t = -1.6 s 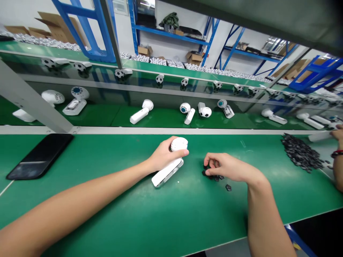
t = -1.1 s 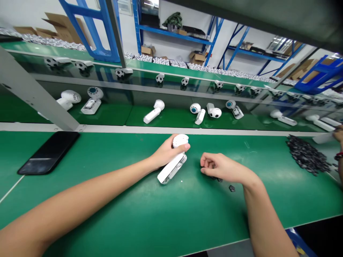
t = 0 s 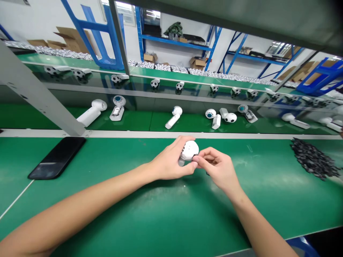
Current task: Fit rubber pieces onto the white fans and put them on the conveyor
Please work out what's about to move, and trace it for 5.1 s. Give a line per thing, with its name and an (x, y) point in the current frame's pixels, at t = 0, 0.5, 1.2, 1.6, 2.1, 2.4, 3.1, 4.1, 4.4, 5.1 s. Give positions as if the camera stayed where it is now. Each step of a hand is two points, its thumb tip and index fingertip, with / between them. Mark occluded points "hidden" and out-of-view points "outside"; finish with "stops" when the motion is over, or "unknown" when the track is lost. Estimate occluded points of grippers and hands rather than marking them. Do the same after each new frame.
white handheld fan: (185, 153) (186, 157) (183, 155) (178, 150) (177, 147) (177, 146) (180, 147) (181, 152) stops
small black rubber piece: (195, 156) (194, 164) hidden hidden hidden hidden hidden hidden hidden hidden
small black rubber piece: hidden hidden (205, 168) (199, 165) (192, 157) (188, 156) (188, 158) hidden hidden hidden
left hand: (196, 166)/(196, 141) (202, 172)/(198, 148) (190, 175)/(205, 164) (190, 170)/(192, 151) (190, 163)/(184, 144) (188, 163)/(184, 143) (195, 168)/(187, 147) (190, 170)/(189, 157) (192, 174)/(190, 156) (191, 176)/(189, 157)
right hand: (193, 157)/(198, 160) (195, 162)/(203, 171) (206, 172)/(207, 172) (201, 166)/(200, 168) (193, 158)/(195, 161) (189, 158)/(192, 162) (186, 160)/(193, 162) (220, 160)/(223, 162) (210, 171)/(215, 155) (203, 145)/(197, 143)

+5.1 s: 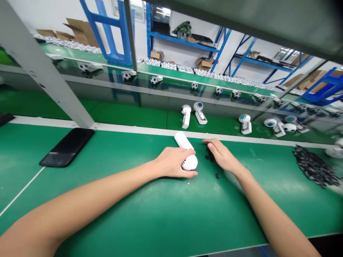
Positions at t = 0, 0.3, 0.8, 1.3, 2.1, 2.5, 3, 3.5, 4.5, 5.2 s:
white handheld fan: (186, 151) (188, 150) (188, 139) (187, 140) (190, 144) (188, 142) (186, 139) (186, 140) (192, 148) (183, 138)
small black rubber piece: hidden (209, 156) (205, 153) (196, 159) (194, 166) hidden hidden hidden hidden hidden
small black rubber piece: hidden hidden hidden hidden hidden (209, 149) (211, 146) (195, 157) (191, 163) hidden
left hand: (196, 175)/(195, 157) (196, 170)/(196, 156) (193, 163)/(197, 148) (197, 172)/(199, 150) (201, 172)/(199, 158) (194, 157)/(192, 154) (192, 160)/(191, 143) (193, 163)/(191, 149) (191, 170)/(196, 150) (192, 154)/(189, 148)
right hand: (209, 146)/(202, 144) (212, 155)/(208, 156) (207, 154)/(205, 155) (193, 161)/(198, 164) (195, 163)/(201, 170) (212, 149)/(209, 150) (213, 144)/(210, 147) (196, 160)/(193, 155) (193, 163)/(194, 165) (203, 156)/(196, 155)

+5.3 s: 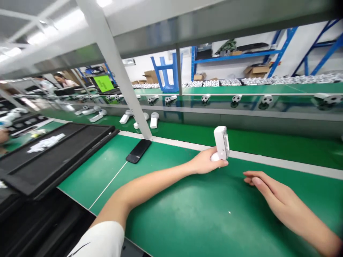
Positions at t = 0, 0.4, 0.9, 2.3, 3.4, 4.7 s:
white handheld fan: (221, 145) (201, 122) outside stops
white handheld fan: (154, 120) (154, 120) (170, 111) (228, 187) (225, 189) (225, 187)
left hand: (229, 163)/(225, 157) (191, 124)/(188, 121) (175, 111)/(172, 110) (235, 163)/(233, 164) (245, 182)/(234, 165) (242, 181)/(236, 164)
right hand: (253, 181)/(245, 175) (257, 178)/(250, 173) (275, 173)/(264, 171) (238, 179)/(239, 182) (240, 180)/(240, 186) (272, 178)/(272, 177)

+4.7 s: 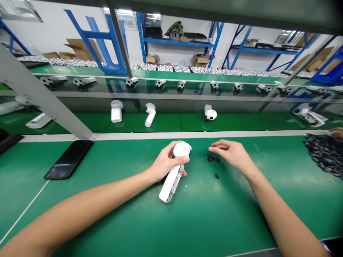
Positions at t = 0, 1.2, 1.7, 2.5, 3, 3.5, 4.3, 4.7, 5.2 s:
white handheld fan: (175, 171) (189, 157) (188, 157) (185, 154) (183, 153) (182, 150) (182, 150) (178, 149) (179, 142)
small black rubber piece: (210, 149) (194, 166) hidden hidden hidden hidden hidden hidden hidden
small black rubber piece: hidden hidden hidden (209, 155) (201, 152) (190, 165) (189, 162) hidden hidden
small black rubber piece: hidden hidden hidden hidden hidden hidden hidden (219, 176) (206, 177)
left hand: (190, 159)/(186, 146) (203, 174)/(197, 148) (201, 169)/(196, 149) (190, 172)/(196, 153) (187, 171)/(188, 152) (186, 169)/(187, 148) (192, 165)/(186, 148) (187, 160)/(183, 147) (187, 162)/(184, 146)
right hand: (210, 149)/(211, 148) (194, 166)/(199, 171) (206, 160)/(203, 166) (208, 154)/(209, 155) (202, 155)/(201, 154) (191, 167)/(192, 171) (199, 161)/(195, 163) (218, 179)/(221, 176) (206, 179)/(208, 179)

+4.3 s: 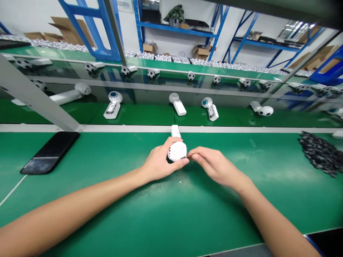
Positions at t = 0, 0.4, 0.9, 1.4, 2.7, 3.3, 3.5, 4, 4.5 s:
white handheld fan: (177, 145) (172, 144) (174, 136) (180, 138) (183, 154) (183, 158) stops
small black rubber piece: hidden (214, 172) (201, 173) (184, 160) hidden hidden hidden hidden hidden
small black rubber piece: hidden hidden hidden hidden (206, 155) (188, 160) stops
left hand: (187, 161)/(181, 143) (181, 156)/(177, 142) (181, 157)/(179, 141) (184, 171)/(188, 150) (187, 175)/(188, 156) (184, 165)/(185, 161) (184, 166)/(184, 163) (184, 165)/(182, 165) (182, 166)/(186, 160)
right hand: (194, 156)/(190, 158) (213, 175)/(216, 173) (201, 176)/(202, 176) (182, 162)/(186, 164) (207, 155)/(206, 156) (188, 162)/(190, 167) stops

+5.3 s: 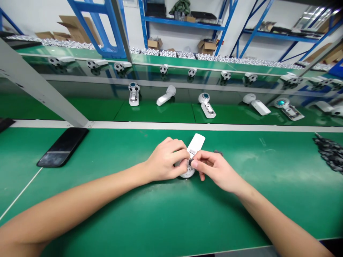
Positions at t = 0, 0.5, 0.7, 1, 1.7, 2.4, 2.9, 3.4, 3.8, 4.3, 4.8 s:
white handheld fan: (192, 155) (190, 148) (186, 135) (189, 139) (197, 145) (160, 92) (173, 98) (184, 103) stops
white handheld fan: (166, 96) (166, 96) (166, 96) (166, 96) (166, 96) (166, 96) (166, 96) (233, 113) (211, 177) (188, 156) (184, 156)
small black rubber piece: (191, 162) (206, 149) (201, 155) (194, 155) hidden hidden hidden hidden hidden hidden hidden
small black rubber piece: hidden hidden hidden hidden hidden hidden hidden hidden hidden (216, 151) (203, 147)
left hand: (186, 159)/(187, 161) (193, 161)/(185, 149) (189, 157)/(190, 143) (187, 166)/(190, 149) (201, 169)/(194, 154) (157, 105)/(155, 104) (207, 91)/(203, 88) (225, 109)/(224, 114) (213, 186)/(212, 183) (202, 144)/(196, 138) (197, 140)/(195, 136)
right hand: (191, 163)/(194, 168) (207, 150)/(210, 157) (201, 155)/(203, 160) (195, 157)/(197, 162) (188, 160)/(199, 169) (225, 141)/(220, 140) (215, 151)/(215, 151) (251, 122)/(258, 109) (228, 140)/(207, 137) (218, 152)/(214, 151) (205, 150)/(204, 150)

